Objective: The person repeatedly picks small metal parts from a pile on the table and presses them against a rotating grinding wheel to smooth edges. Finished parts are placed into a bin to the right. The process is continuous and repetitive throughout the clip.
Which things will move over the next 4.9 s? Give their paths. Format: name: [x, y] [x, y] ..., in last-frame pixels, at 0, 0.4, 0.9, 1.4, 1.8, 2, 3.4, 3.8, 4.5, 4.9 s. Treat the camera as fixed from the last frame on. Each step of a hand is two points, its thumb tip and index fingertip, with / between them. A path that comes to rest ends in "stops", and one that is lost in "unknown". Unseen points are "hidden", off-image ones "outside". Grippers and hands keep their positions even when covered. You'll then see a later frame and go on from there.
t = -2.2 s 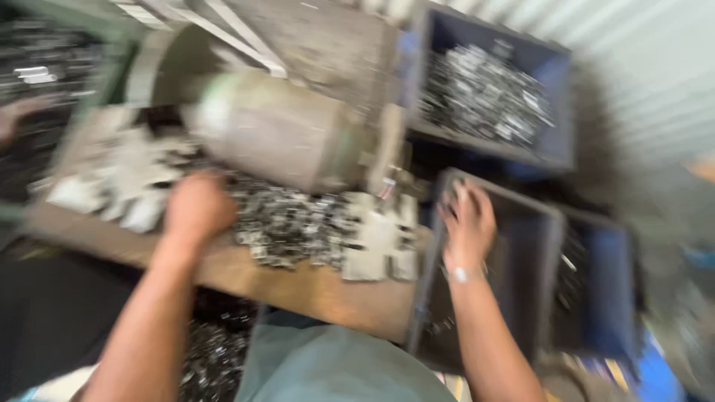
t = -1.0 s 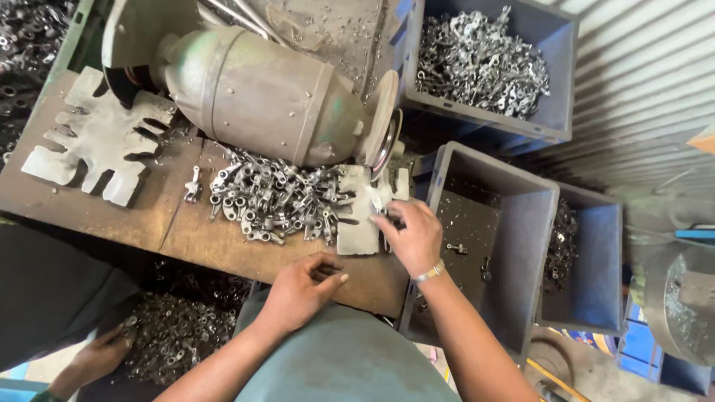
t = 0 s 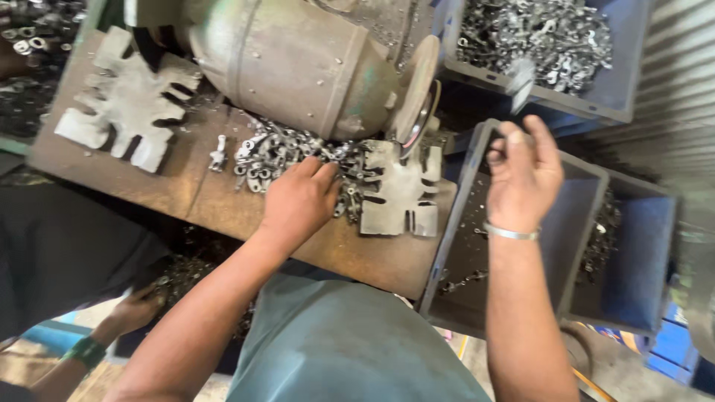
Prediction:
small metal rocker arm: hidden [372, 219] [403, 171] [403, 164] [523, 65] hidden hidden hidden hidden hidden
small metal rocker arm: hidden hidden hidden hidden hidden hidden [415, 191] [416, 208] [403, 166] [426, 192]
left hand: [339, 181]/[332, 169] [357, 211]/[363, 205] [364, 250]/[363, 236] [337, 252]/[337, 239] [298, 180]/[292, 169] [310, 202]/[313, 193] [338, 212]/[334, 186] [328, 206]/[333, 185] [327, 216]/[340, 198] [337, 216]/[342, 201]
right hand: [514, 138]/[525, 121] [375, 234]/[384, 215] [391, 180]/[410, 175] [395, 171]/[417, 174] [495, 138]/[509, 131] [399, 206]/[410, 188] [409, 195]/[428, 201] [411, 214]/[429, 219] [398, 174]/[424, 170] [432, 198]/[441, 198]

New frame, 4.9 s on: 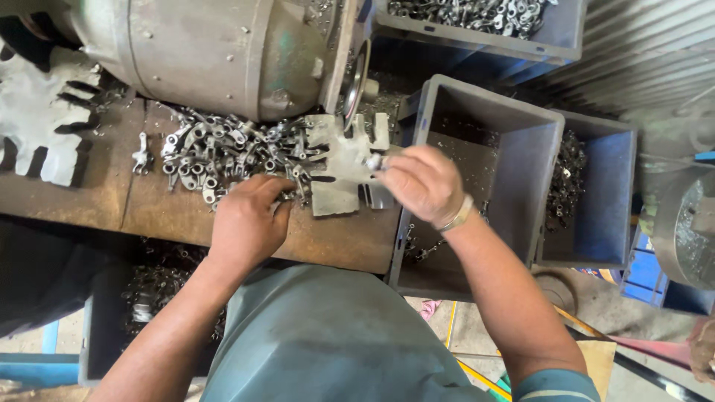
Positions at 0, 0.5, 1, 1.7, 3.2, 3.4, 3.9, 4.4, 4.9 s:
small metal rocker arm: hidden [354, 211] [354, 143] [356, 154] [459, 39] hidden hidden hidden hidden
small metal rocker arm: hidden hidden hidden hidden [290, 203] [325, 214] [358, 152] [352, 135] hidden
left hand: [290, 202]/[292, 186] [344, 203]/[344, 208] [339, 222]/[336, 212] [317, 226]/[311, 211] [285, 214]/[282, 197] [317, 225]/[321, 205] [320, 211]/[323, 197] [319, 239]/[318, 227] [319, 214]/[315, 193]
right hand: [385, 169]/[391, 168] [342, 226]/[357, 203] [348, 155]/[368, 150] [352, 166]/[368, 162] [479, 82]/[497, 73] [346, 222]/[360, 184] [348, 162]/[367, 154] [345, 141]/[367, 139] [343, 200]/[350, 197]

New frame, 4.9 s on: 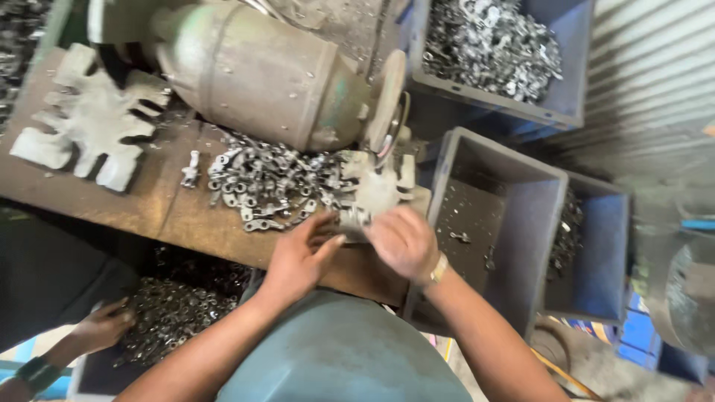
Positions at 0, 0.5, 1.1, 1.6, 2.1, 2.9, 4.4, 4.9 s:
small metal rocker arm: hidden [303, 258] [292, 243] [283, 229] [346, 257] [380, 174] hidden hidden
small metal rocker arm: hidden hidden hidden hidden hidden hidden [286, 235] [366, 210]
left hand: [340, 242]/[336, 222] [301, 228]/[309, 237] [267, 237]/[265, 228] [276, 239]/[275, 227] [341, 237]/[336, 235] [339, 260]/[334, 253] [291, 241]/[286, 232] [350, 221]/[346, 206]
right hand: [366, 230]/[373, 228] [360, 263]/[370, 259] [350, 259]/[355, 254] [347, 268]/[368, 267] [339, 272]/[349, 244] [371, 180]/[391, 178] [357, 252]/[365, 238] [368, 220]/[379, 201]

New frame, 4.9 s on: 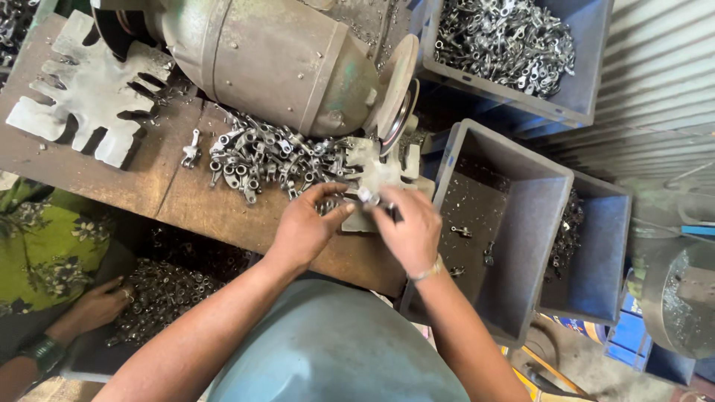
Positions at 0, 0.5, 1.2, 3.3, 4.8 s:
small metal rocker arm: [369, 199] [382, 162] hidden hidden hidden
handful of small metal parts: [327, 205] [316, 238] [316, 228] hidden [312, 235]
left hand: [352, 209]/[348, 194] [338, 244]/[337, 240] [340, 234]/[332, 228] [351, 212]/[352, 195] [335, 239]/[335, 227]
right hand: [370, 209]/[382, 190] [373, 169]/[394, 168] [350, 245]/[357, 243] [320, 209]/[322, 182] [362, 211]/[376, 210]

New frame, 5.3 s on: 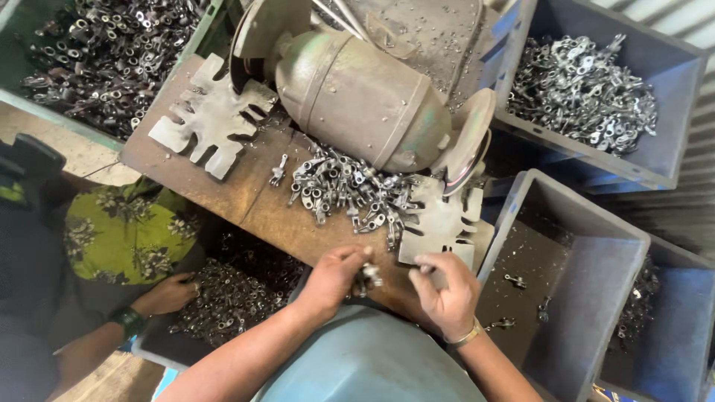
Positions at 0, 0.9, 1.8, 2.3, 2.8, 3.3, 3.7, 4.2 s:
small metal rocker arm: hidden [401, 255] [441, 204] [441, 207] hidden hidden hidden hidden
small metal rocker arm: hidden hidden hidden hidden [424, 263] [430, 230] [447, 206] hidden
handful of small metal parts: [365, 277] [365, 253] [383, 265] [375, 279] [396, 256] [381, 266] [372, 271] [394, 249]
left hand: [369, 251]/[371, 264] [385, 261]/[391, 250] [405, 266]/[406, 263] [396, 275]/[398, 272] [421, 264]/[412, 255] [405, 255]/[399, 268] [396, 270]/[393, 276] [418, 255]/[420, 242]
right hand: [408, 267]/[418, 258] [410, 263]/[429, 235] [433, 211]/[451, 211] [434, 216]/[453, 218] [431, 275]/[435, 271] [432, 239]/[442, 240] [440, 214]/[459, 215] [430, 267]/[436, 260]

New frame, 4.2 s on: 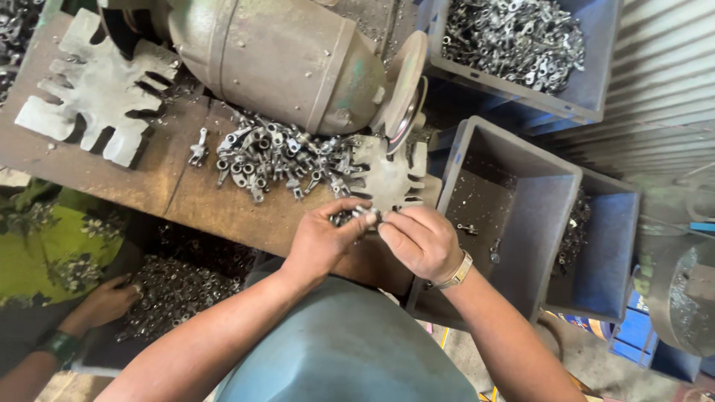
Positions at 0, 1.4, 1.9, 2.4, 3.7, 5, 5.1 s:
small metal rocker arm: hidden [323, 213] [359, 218] [385, 179] hidden hidden hidden
handful of small metal parts: [344, 217] [278, 240] [321, 219] [337, 201] [336, 216] [321, 243] [322, 243]
left hand: [369, 219]/[370, 205] [299, 233]/[300, 222] [342, 221]/[345, 208] [359, 209]/[359, 203] [354, 208]/[346, 201] [343, 242]/[342, 244] [344, 242]/[343, 243]
right hand: [381, 230]/[386, 222] [323, 222]/[323, 188] [356, 228]/[373, 199] [376, 185]/[394, 179] [374, 235]/[369, 229] [394, 178]/[401, 165] [386, 177]/[405, 160]

